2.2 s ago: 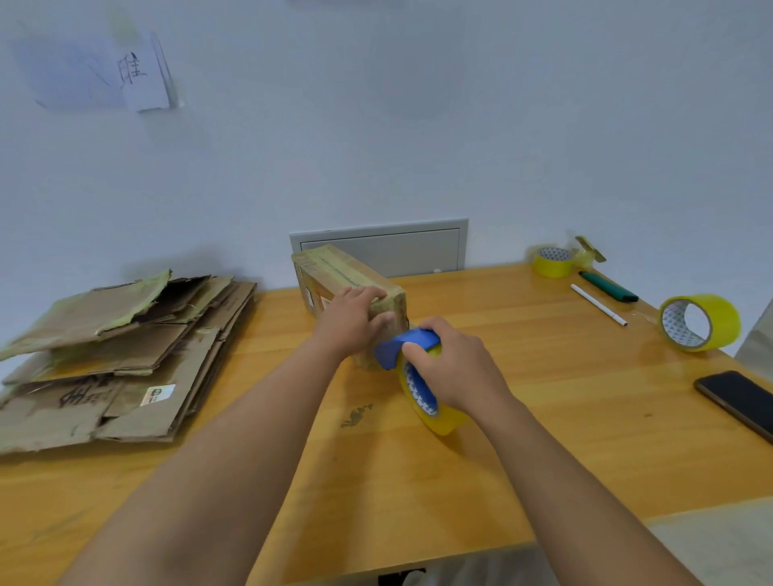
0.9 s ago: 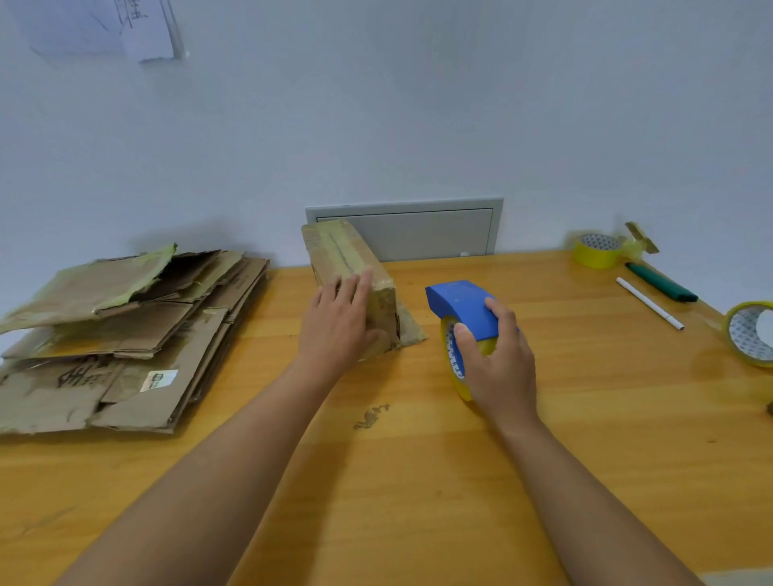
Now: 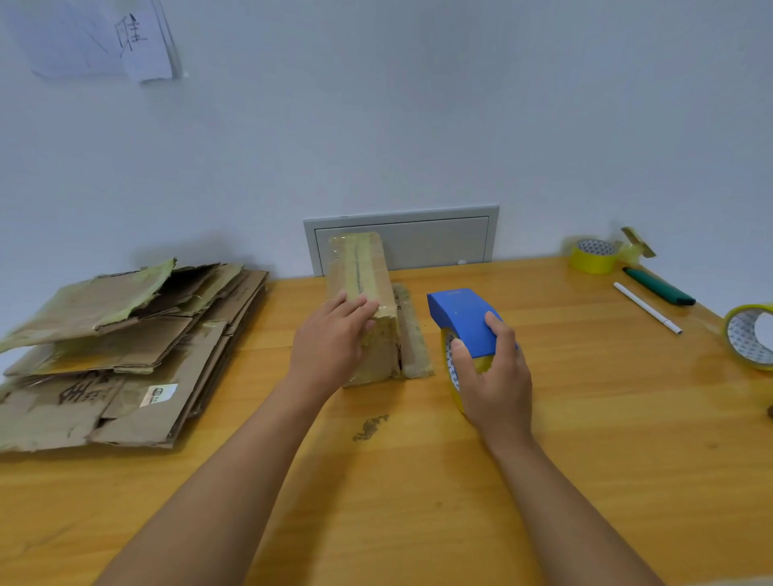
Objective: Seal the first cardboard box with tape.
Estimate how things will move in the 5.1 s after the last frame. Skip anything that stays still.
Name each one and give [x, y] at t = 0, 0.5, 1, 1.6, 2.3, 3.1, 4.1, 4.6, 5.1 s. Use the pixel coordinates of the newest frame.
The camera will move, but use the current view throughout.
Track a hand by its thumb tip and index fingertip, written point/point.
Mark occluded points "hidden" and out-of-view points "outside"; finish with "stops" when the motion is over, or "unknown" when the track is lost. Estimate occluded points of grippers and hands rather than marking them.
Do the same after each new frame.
brown cardboard box: [365, 300] [362, 301] [363, 302] [362, 301] [337, 310] stops
blue tape dispenser with yellow tape roll: [465, 343] [467, 345] [467, 345] [464, 343] [422, 313] [410, 320] [424, 315] [449, 325] [443, 328]
left hand: [367, 322]/[374, 305] [368, 347]/[360, 301] [371, 335]/[357, 293] [367, 314]/[375, 298] [313, 260]/[332, 294] [282, 288]/[288, 290] [282, 308]/[286, 314] [303, 315]/[308, 321] [319, 326]/[319, 339]
right hand: [457, 343]/[484, 319] [455, 345]/[485, 321] [455, 346]/[485, 321] [458, 341]/[484, 311] [457, 297]/[456, 262] [434, 310]/[428, 264] [435, 293]/[421, 265] [466, 301]/[453, 278] [463, 301]/[448, 280]

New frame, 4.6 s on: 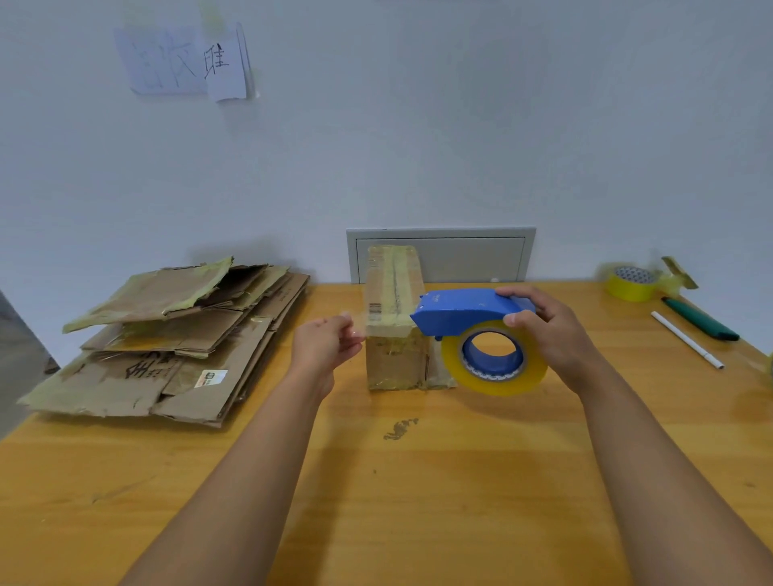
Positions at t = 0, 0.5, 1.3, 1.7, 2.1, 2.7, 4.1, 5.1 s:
brown cardboard box: [394, 314] [394, 314] [388, 307] [380, 303] [379, 304] [374, 302] [352, 304] [362, 300]
blue tape dispenser with yellow tape roll: [486, 337] [479, 339] [469, 342] [449, 340] [449, 344] [445, 349] [453, 342] [459, 344]
left hand: [346, 317]/[350, 323] [360, 328]/[359, 340] [419, 353]/[389, 314] [399, 343]/[373, 318] [380, 339]/[360, 313] [367, 340]/[361, 308] [376, 321]/[361, 316] [384, 322]/[371, 304]
right hand: [504, 316]/[492, 293] [500, 316]/[486, 294] [486, 321]/[479, 297] [463, 330]/[460, 300] [463, 332]/[457, 301] [447, 342]/[441, 309] [444, 328]/[466, 308] [456, 340]/[478, 317]

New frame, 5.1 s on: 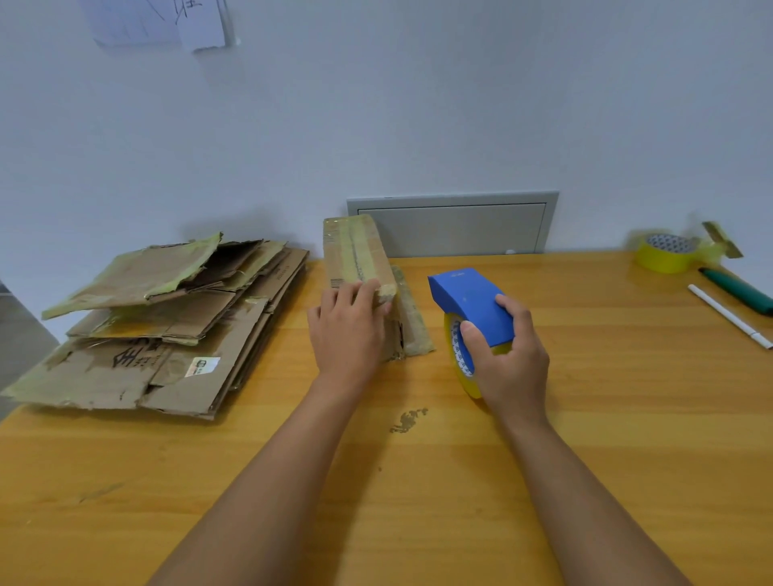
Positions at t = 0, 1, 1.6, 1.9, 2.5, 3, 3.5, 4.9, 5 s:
left hand: [388, 303]/[373, 283] [394, 296]/[372, 289] [389, 295]/[370, 282] [365, 296]/[371, 282] [362, 294]/[362, 283] [358, 295]/[362, 275] [340, 310]/[357, 278] [356, 300]/[363, 279] [375, 307]/[375, 277]

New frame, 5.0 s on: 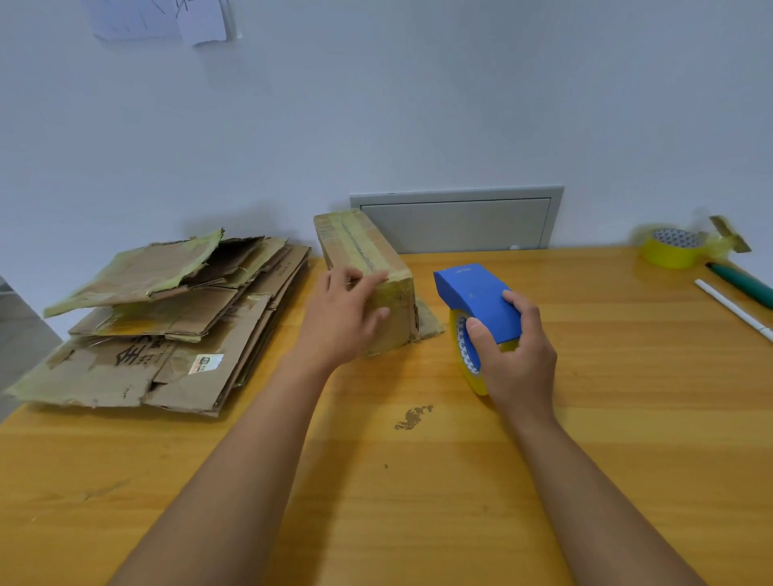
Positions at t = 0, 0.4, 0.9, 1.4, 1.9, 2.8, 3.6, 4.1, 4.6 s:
brown cardboard box: [366, 278] [356, 275] [393, 293] [388, 296] [364, 289] [380, 285] [404, 306] [401, 312] [401, 312]
blue tape dispenser with yellow tape roll: [478, 324] [482, 324] [497, 320] [507, 311] [515, 307] [512, 308] [513, 311] [504, 312] [530, 320]
left hand: [379, 303]/[379, 273] [386, 293]/[359, 281] [376, 295]/[368, 252] [383, 295]/[383, 252] [436, 286]/[372, 255] [442, 291]/[401, 263] [394, 321]/[402, 295] [403, 294]/[412, 299] [396, 224]/[418, 275]
right hand: [476, 322]/[502, 294] [475, 320]/[504, 295] [484, 318]/[518, 294] [489, 314]/[526, 292] [495, 314]/[535, 292] [494, 314]/[533, 291] [507, 309]/[540, 284] [537, 308]/[544, 268] [583, 318]/[583, 258]

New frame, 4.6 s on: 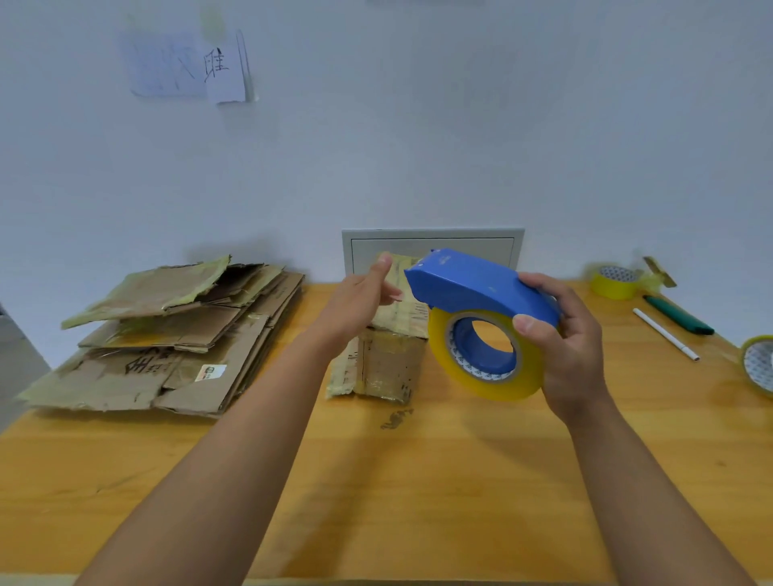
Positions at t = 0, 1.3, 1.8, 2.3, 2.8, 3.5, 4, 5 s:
brown cardboard box: [393, 326] [393, 326] [393, 326] [393, 326] [393, 326] [375, 318] [383, 311] [375, 307]
blue tape dispenser with yellow tape roll: [484, 321] [491, 346] [477, 344] [476, 343] [470, 346] [450, 350] [446, 349] [463, 387]
left hand: [385, 252]/[402, 294] [363, 294]/[369, 298] [353, 313]/[356, 326] [357, 325]/[356, 339] [355, 327]/[344, 372] [380, 353]/[376, 327] [393, 346]/[382, 318] [371, 337]/[382, 315]
right hand: [519, 319]/[519, 277] [514, 332]/[497, 300] [493, 327]/[474, 298] [489, 325]/[468, 297] [486, 327]/[467, 300] [469, 332]/[455, 304] [454, 349]/[451, 309] [440, 357]/[440, 347]

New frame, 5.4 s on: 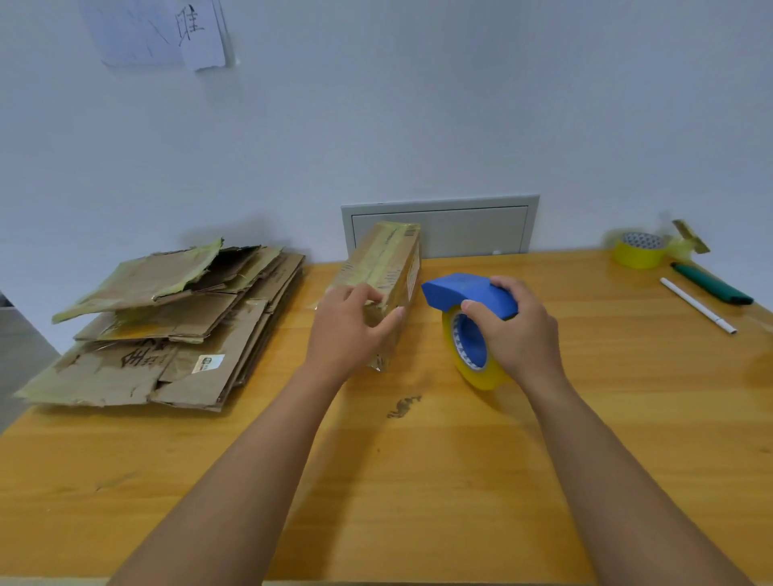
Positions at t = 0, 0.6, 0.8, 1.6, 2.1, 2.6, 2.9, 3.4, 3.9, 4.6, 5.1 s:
brown cardboard box: [377, 288] [365, 287] [360, 290] [362, 291] [364, 290] [362, 290] [363, 291] [363, 292] [358, 293] [361, 295] [365, 301]
blue tape dispenser with yellow tape roll: [473, 326] [453, 323] [454, 323] [456, 325] [455, 325] [455, 325] [456, 324] [456, 325] [457, 324] [456, 325] [475, 306]
left hand: [399, 309]/[381, 300] [393, 316]/[376, 306] [404, 315]/[380, 300] [377, 293]/[379, 293] [394, 309]/[383, 296] [394, 316]/[381, 297] [390, 316]/[381, 299] [371, 307]/[377, 290] [377, 297]/[378, 295] [366, 303]/[371, 289] [411, 297]/[395, 289]
right hand: [468, 301]/[490, 278] [446, 312]/[473, 288] [447, 316]/[475, 290] [451, 323]/[478, 296] [450, 323]/[477, 295] [451, 323]/[478, 295] [451, 324]/[478, 296] [452, 324]/[477, 296] [450, 324]/[479, 296] [451, 322]/[480, 295] [460, 320]/[499, 293]

